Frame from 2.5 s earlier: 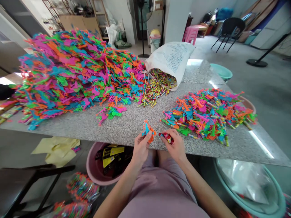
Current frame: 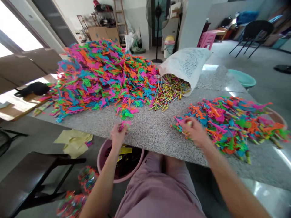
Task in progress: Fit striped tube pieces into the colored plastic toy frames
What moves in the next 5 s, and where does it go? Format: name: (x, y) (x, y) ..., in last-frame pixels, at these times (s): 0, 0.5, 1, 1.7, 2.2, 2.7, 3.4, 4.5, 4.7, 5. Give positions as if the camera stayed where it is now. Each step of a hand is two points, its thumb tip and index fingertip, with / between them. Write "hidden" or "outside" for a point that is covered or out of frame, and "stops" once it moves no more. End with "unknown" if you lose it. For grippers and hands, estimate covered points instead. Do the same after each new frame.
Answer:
pink and green toy frame: (124, 126) (152, 143) (157, 141) (271, 95) hidden hidden hidden hidden hidden hidden
green and blue toy frame: hidden hidden hidden hidden hidden hidden (165, 133) (170, 137) (169, 137) (184, 129)
pink and orange toy frame: (133, 110) (133, 110) (133, 110) (133, 110) (133, 110) (133, 110) (133, 110) (133, 110) (133, 110) (152, 122)
handful of striped tubes: (189, 124) (165, 139) (172, 146) outside (232, 121) (193, 129) (171, 135) (181, 145) (180, 143) (178, 144)
left hand: (130, 126)/(127, 124) (152, 137)/(152, 135) (154, 136)/(151, 134) (198, 147)/(179, 120) (209, 131)/(201, 109) (162, 117)/(152, 106) (164, 134)/(164, 130) (170, 136)/(166, 132) (169, 136)/(166, 133) (165, 127)/(161, 120)
right hand: (183, 121)/(185, 122) (158, 137)/(157, 136) (165, 142)/(163, 140) (275, 102)/(274, 104) (245, 106)/(243, 107) (187, 129)/(185, 125) (166, 129)/(165, 130) (175, 139)/(175, 143) (172, 140)/(173, 146) (188, 133)/(187, 133)

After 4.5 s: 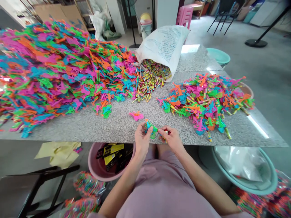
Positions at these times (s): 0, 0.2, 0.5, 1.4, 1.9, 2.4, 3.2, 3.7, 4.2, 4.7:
green and blue toy frame: (151, 130) (151, 129) (165, 118) (167, 121) (167, 121) (167, 121) hidden hidden hidden hidden
pink and orange toy frame: (136, 116) (136, 116) (136, 116) (142, 131) (144, 133) (144, 134) hidden hidden hidden hidden
green and blue toy frame: hidden hidden hidden hidden hidden hidden hidden (132, 121) (136, 126) (143, 128)
handful of striped tubes: (165, 134) (164, 132) (162, 133) (157, 136) (160, 134) (159, 138) (150, 128) (145, 123) (154, 133) (157, 130)
left hand: (153, 127)/(149, 124) (153, 128)/(149, 125) (148, 119)/(144, 113) (142, 130)/(142, 130) (144, 133)/(144, 132) (145, 133)/(144, 132) (110, 113)/(103, 110) (128, 127)/(128, 123) (136, 128)/(136, 127) (144, 130)/(143, 129)
right hand: (158, 129)/(159, 133) (156, 131)/(158, 136) (171, 120)/(170, 120) (149, 131)/(148, 126) (150, 132)/(150, 132) (152, 132)/(151, 133) (173, 116)/(173, 111) (143, 120)/(142, 114) (147, 126)/(146, 119) (149, 129)/(149, 126)

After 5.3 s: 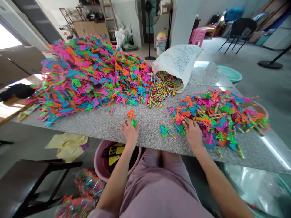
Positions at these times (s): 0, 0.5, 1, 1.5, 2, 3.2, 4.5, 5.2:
green and orange toy frame: (134, 123) (146, 134) (155, 133) (156, 133) hidden hidden hidden hidden
left hand: (140, 123)/(133, 119) (145, 130)/(144, 130) (155, 131)/(152, 128) (157, 132)/(154, 130) (152, 131)/(149, 121) (144, 129)/(142, 124) (146, 124)/(144, 121) (144, 130)/(141, 124)
right hand: (184, 124)/(184, 121) (167, 132)/(168, 125) (161, 135)/(160, 133) (164, 135)/(162, 132) (180, 123)/(181, 115) (160, 118)/(156, 118) (154, 119)/(155, 117) (148, 125)/(152, 124)

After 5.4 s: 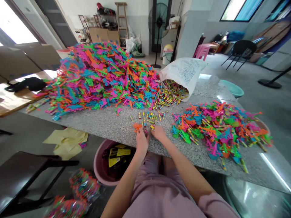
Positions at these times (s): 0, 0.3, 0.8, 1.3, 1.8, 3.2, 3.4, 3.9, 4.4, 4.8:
orange toy frame: (137, 127) (137, 127) (137, 127) (137, 127) (142, 148) (155, 146) (155, 145) (189, 127) hidden hidden
handful of striped tubes: (152, 128) (149, 128) (159, 126) (164, 127) (163, 137) (171, 147) (171, 149) (203, 139) (163, 114) (160, 120)
small batch of striped tubes: (150, 117) (150, 117) (150, 116) (151, 116) (151, 116) (151, 116) (151, 116) (151, 116) (158, 112) (161, 107)
left hand: (147, 134)/(145, 128) (143, 129)/(145, 124) (147, 124)/(147, 121) (154, 134)/(152, 125) (145, 144)/(147, 141) (159, 145)/(158, 145) (161, 144)/(159, 146) (153, 124)/(142, 115) (161, 118)/(155, 109) (160, 110)/(155, 104)
right hand: (150, 130)/(153, 130) (149, 132)/(151, 128) (153, 127)/(154, 128) (159, 127)/(159, 128) (158, 140)/(158, 135) (166, 147)/(165, 144) (167, 150)/(164, 149) (198, 138)/(197, 135) (163, 115)/(163, 114) (161, 110)/(162, 110)

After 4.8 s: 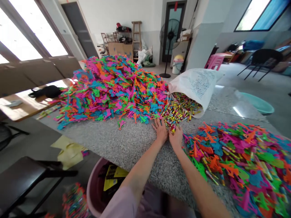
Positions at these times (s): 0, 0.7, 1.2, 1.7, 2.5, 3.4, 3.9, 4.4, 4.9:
pink and green toy frame: (121, 124) (149, 158) (155, 165) (160, 169) hidden hidden hidden hidden hidden
green and blue toy frame: hidden hidden hidden hidden hidden (137, 148) (149, 160) (159, 169) (160, 169)
handful of striped tubes: (167, 141) (158, 158) (173, 171) (181, 181) (223, 172) (171, 171) (171, 174) (181, 180) (182, 179)
left hand: (168, 127)/(163, 119) (145, 160)/(146, 151) (158, 168)/(153, 158) (165, 174)/(160, 167) unknown
right hand: (170, 129)/(171, 129) (156, 160)/(155, 158) (167, 172)/(168, 173) (175, 179)/(173, 176) (217, 173)/(218, 162) (164, 171)/(166, 174) (164, 173)/(164, 173) (173, 176)/(170, 174) (174, 177)/(173, 178)

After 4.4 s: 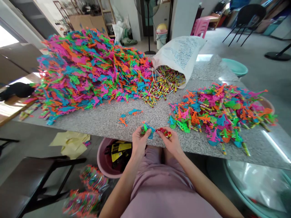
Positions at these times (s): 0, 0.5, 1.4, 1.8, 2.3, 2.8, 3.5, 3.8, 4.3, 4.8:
green and blue toy frame: (148, 130) (149, 130) (153, 131) (154, 131) (153, 131) (158, 132) (158, 135) (157, 134) hidden hidden
orange and blue toy frame: (123, 119) (123, 119) (123, 119) (123, 119) (123, 119) (123, 119) (123, 119) (123, 119) (131, 125) (153, 135)
handful of striped tubes: (165, 133) (166, 132) (169, 138) (163, 144) (169, 145) (179, 138) (178, 144) (174, 144) (172, 132) (168, 136)
left hand: (152, 130)/(150, 130) (152, 131)/(150, 130) (156, 129)/(155, 130) (158, 129)/(156, 129) (154, 126)/(153, 128) (161, 133)/(159, 132) (162, 133)/(158, 132) (162, 131)/(159, 128) (134, 127)/(130, 122) (154, 136)/(149, 128)
right hand: (159, 132)/(157, 132) (159, 132)/(160, 134) (162, 138)/(161, 139) (165, 145)/(157, 144) (167, 146)/(161, 140) (172, 137)/(169, 135) (172, 142)/(168, 138) (173, 141)/(167, 136) (168, 132)/(167, 125) (162, 136)/(160, 134)

